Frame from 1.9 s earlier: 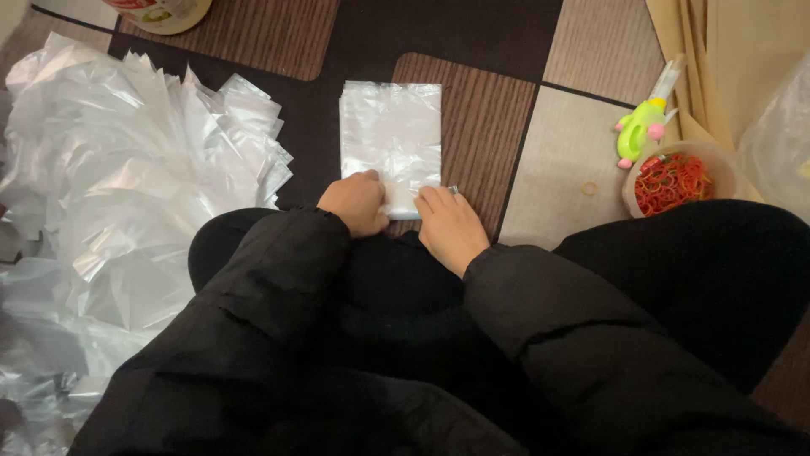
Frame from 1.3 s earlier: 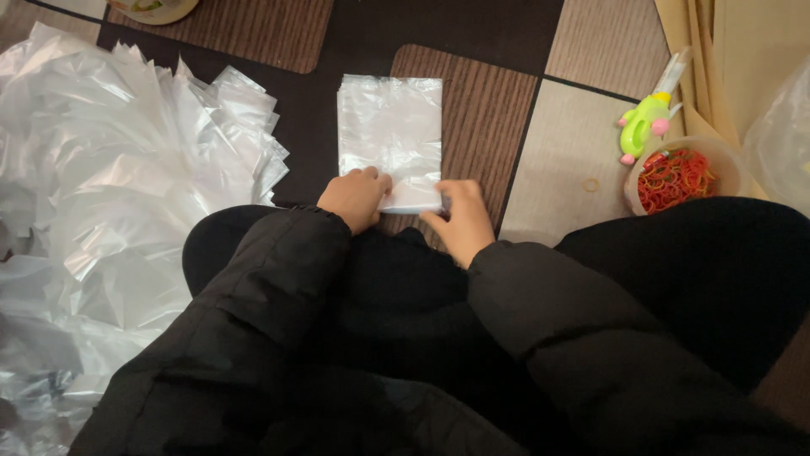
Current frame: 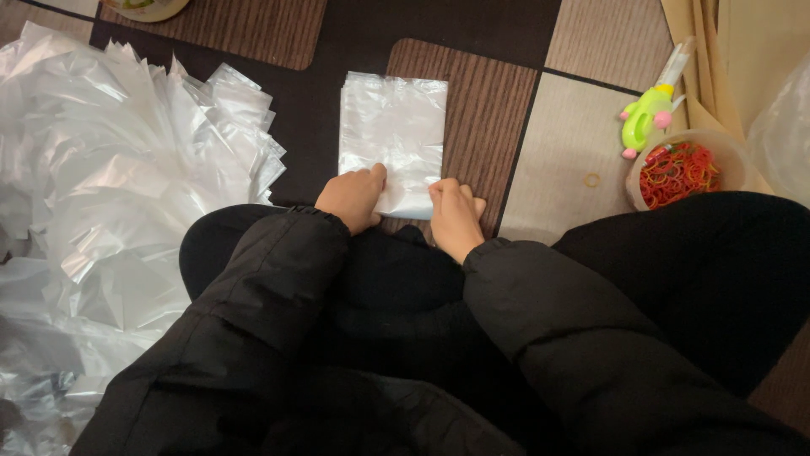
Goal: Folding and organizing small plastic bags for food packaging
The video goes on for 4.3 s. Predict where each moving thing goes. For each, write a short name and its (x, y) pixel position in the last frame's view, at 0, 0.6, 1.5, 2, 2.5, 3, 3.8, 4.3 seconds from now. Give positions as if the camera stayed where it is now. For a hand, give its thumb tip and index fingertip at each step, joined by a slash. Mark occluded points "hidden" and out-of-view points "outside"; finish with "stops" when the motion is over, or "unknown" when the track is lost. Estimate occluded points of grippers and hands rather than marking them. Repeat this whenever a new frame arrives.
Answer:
stack of small clear plastic bags: (392, 146) (393, 144) (392, 147) (389, 147) (383, 149) (383, 145) (382, 136) (378, 128)
left hand: (374, 218)/(376, 188) (374, 216)/(377, 201) (381, 196)/(375, 188) (382, 192)/(369, 187) (375, 197)/(373, 195) (365, 192)/(372, 180) (374, 168)/(372, 170) (373, 162)/(374, 167)
right hand: (432, 191)/(434, 193) (429, 196)/(437, 183) (422, 199)/(416, 193) (418, 194)/(425, 192) (412, 200)/(412, 195) (418, 188)/(411, 179) (417, 159)/(427, 164) (403, 176)/(402, 154)

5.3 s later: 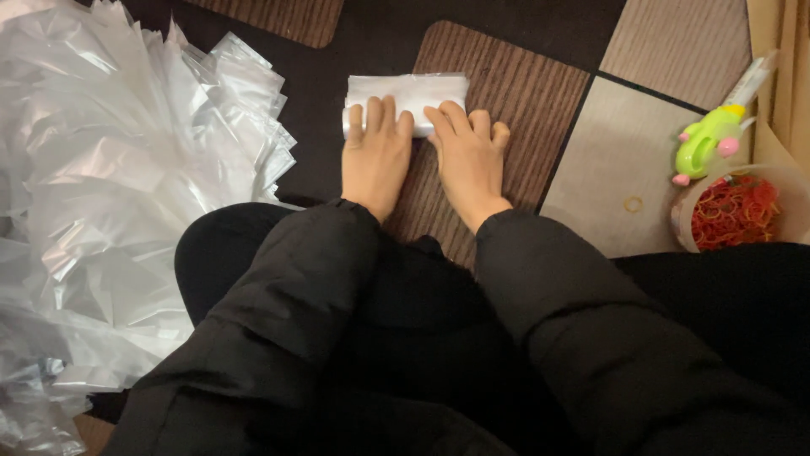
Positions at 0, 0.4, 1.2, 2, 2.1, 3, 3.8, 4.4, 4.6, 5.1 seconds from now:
stack of small clear plastic bags: (405, 106) (408, 96) (442, 161) (465, 247) (453, 232) (479, 244) (516, 250) (530, 260) (514, 291) (526, 283)
left hand: (396, 133)/(400, 127) (403, 112)/(403, 105) (439, 175)/(439, 170) (465, 256)/(458, 239) (461, 249)/(448, 233) (490, 275)/(468, 246) (523, 271)/(485, 229) (541, 296)/(532, 249) (524, 318)/(529, 297) (493, 313)/(489, 292)
right hand: (429, 133)/(428, 112) (436, 115)/(427, 96) (483, 170)/(490, 151) (494, 238)/(552, 204) (493, 252)/(524, 223) (456, 274)/(497, 235) (497, 232)/(514, 224) (520, 223)/(546, 226) (516, 229)/(542, 200) (573, 211)/(589, 192)

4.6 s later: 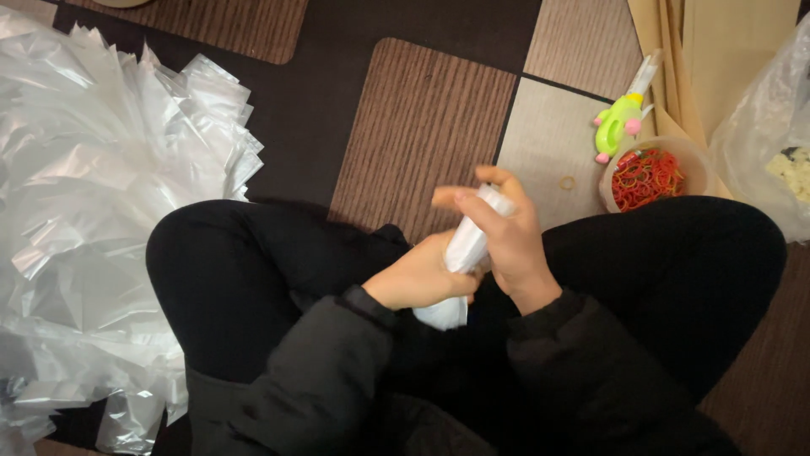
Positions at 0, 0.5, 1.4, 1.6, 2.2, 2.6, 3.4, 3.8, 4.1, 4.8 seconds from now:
stack of small clear plastic bags: (464, 256) (478, 254) (464, 238) (444, 224) (404, 217) (397, 213) (395, 214) (417, 222) (437, 222) (459, 243)
yellow rubber band: (567, 182) (567, 182) (567, 182) (567, 182) (523, 176) (490, 171) (446, 212) (464, 169) (502, 164) (435, 253)
left hand: (478, 283)/(481, 266) (453, 285)/(447, 267) (459, 253)/(454, 232) (448, 243)/(438, 232) (437, 236)/(439, 219) (429, 222)/(431, 204) (435, 222)/(432, 217) (453, 242)/(452, 237) (439, 255)/(431, 242) (459, 273)/(451, 239)
right hand: (457, 195)/(478, 172) (509, 186)/(521, 169) (482, 185)/(486, 177) (470, 156)/(463, 152) (577, 170)/(583, 164) (489, 182)/(498, 172) (485, 179)/(481, 185) (486, 183)/(463, 139) (503, 228)/(484, 158) (456, 277)/(446, 217)

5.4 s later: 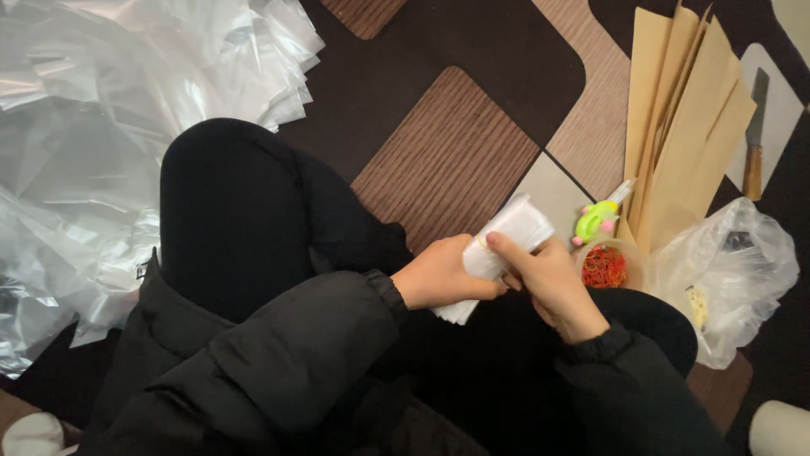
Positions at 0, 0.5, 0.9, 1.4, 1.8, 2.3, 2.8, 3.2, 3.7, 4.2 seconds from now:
stack of small clear plastic bags: (491, 257) (492, 234) (481, 206) (494, 212) (503, 261) (494, 284) (487, 280) (495, 266) (329, 4) outside
yellow rubber band: (489, 251) (489, 233) (510, 225) (494, 214) (493, 259) (487, 281) (490, 269) (493, 259) (330, 1) outside
left hand: (503, 299)/(485, 265) (493, 279)/(488, 243) (488, 240)/(490, 229) (492, 264)/(495, 236) (466, 291)/(483, 250) (444, 286)/(468, 263) (502, 274)/(489, 263) (488, 262)/(484, 255) (334, 4)/(348, 7) outside
right hand: (492, 239)/(502, 244) (506, 233)/(519, 219) (581, 254)/(567, 279) (595, 257)/(605, 201) (581, 291)/(549, 220) (493, 306)/(499, 272) (509, 268)/(519, 237) (525, 252)/(529, 235) (533, 218)/(522, 211) (498, 232)/(487, 225)

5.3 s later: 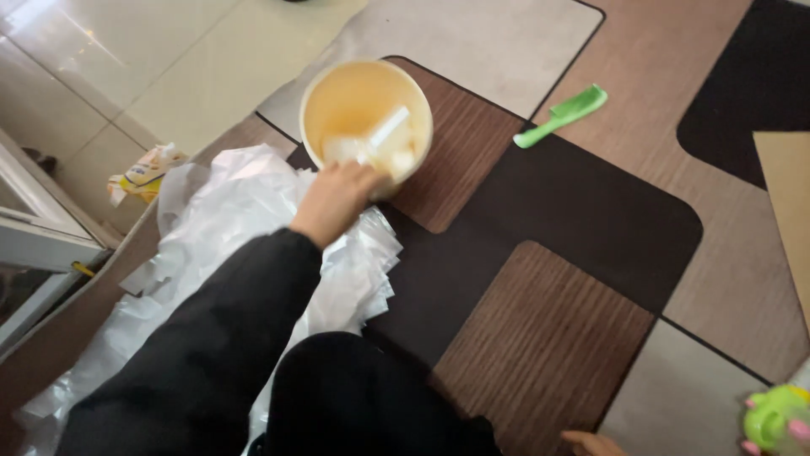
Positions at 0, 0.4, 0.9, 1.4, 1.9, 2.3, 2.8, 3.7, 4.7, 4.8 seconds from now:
stack of small clear plastic bags: (376, 137) (376, 137) (530, 347) (514, 344) (500, 351) (490, 353) (485, 352) (567, 348) (567, 363) (565, 357)
cream plastic bucket: (366, 129) (573, 384) (590, 401) (626, 446) outside outside outside (680, 413) (610, 418) (607, 418)
left hand: (374, 194)/(383, 183) outside/(549, 438) (517, 362)/(544, 335) (500, 369)/(508, 342) (530, 415)/(508, 342) (552, 418)/(512, 375) (607, 412)/(555, 370) (664, 369)/(630, 354) (575, 406)/(612, 372) (578, 408)/(619, 376)
right hand: outside/(562, 423) (639, 409)/(618, 392) (603, 420)/(623, 381) (619, 424)/(627, 385) (611, 429)/(619, 391) (611, 433)/(618, 393) outside/(623, 393) (629, 434)/(637, 380) (587, 434)/(601, 366) (589, 435)/(603, 363)

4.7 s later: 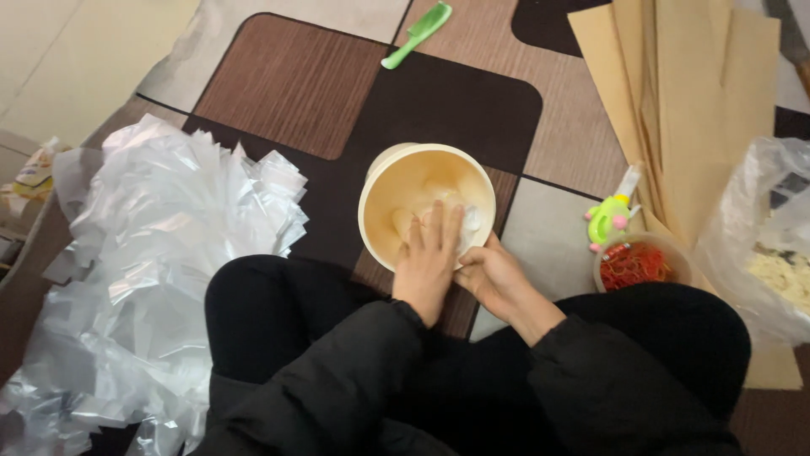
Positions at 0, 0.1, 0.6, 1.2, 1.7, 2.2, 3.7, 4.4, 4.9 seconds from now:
cream plastic bucket: (427, 210) (423, 209) (302, 95) (267, 67) (253, 91) stops
clear plastic bag with handles: hidden hidden hidden hidden hidden hidden (430, 205) (414, 208) (410, 212)
left hand: (444, 242)/(458, 205) (448, 244)/(463, 205) (331, 145)/(348, 113) (295, 135)/(315, 106) (269, 221)/(272, 216) (162, 277)/(168, 284) (475, 264)/(456, 272) (445, 242)/(432, 228) (448, 222)/(443, 195)
right hand: (458, 260)/(468, 215) (456, 258)/(466, 211) (468, 243)/(471, 236) (452, 264)/(450, 258) (452, 265)/(445, 256) (447, 314)/(441, 300) (496, 196)/(492, 191) (474, 190)/(477, 181) (479, 205)/(491, 188)

